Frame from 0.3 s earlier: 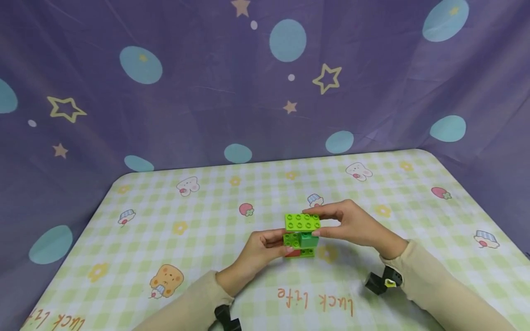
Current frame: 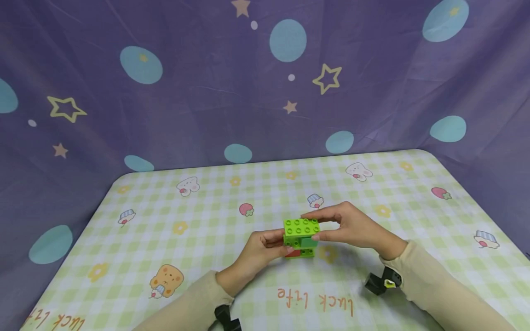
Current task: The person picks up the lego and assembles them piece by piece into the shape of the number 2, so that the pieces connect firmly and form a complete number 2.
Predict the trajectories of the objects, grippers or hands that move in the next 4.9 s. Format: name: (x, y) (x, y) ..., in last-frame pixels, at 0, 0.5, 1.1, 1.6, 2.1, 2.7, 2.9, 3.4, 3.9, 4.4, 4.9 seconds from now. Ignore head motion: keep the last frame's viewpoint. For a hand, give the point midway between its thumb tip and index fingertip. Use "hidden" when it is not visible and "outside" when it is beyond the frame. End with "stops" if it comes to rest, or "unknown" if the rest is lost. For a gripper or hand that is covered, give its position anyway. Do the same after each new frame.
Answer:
right hand: (301, 227) (300, 229) (299, 228) (296, 229) (294, 230) (294, 229) (294, 229) (294, 229) (297, 230) (310, 232) (312, 236)

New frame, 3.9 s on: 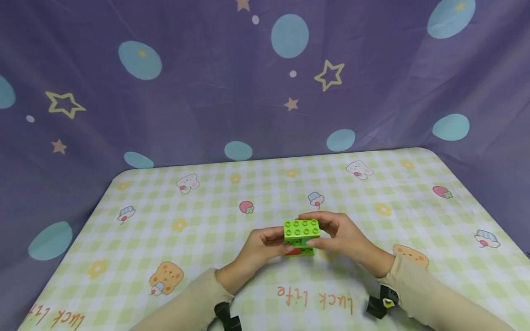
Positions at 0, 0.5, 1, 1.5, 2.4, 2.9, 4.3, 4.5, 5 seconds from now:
lime green flat lego plate: (301, 228) (301, 228) (301, 228) (301, 227) (300, 225) (298, 219) (294, 201) stops
red and green lego stack: (301, 246) (301, 246) (300, 246) (300, 245) (299, 244) (299, 240) (294, 228) stops
left hand: (288, 238) (285, 237) (279, 242) (282, 241) (281, 240) (279, 236) (276, 225) stops
right hand: (297, 229) (310, 231) (313, 234) (312, 234) (310, 232) (309, 229) (302, 221) stops

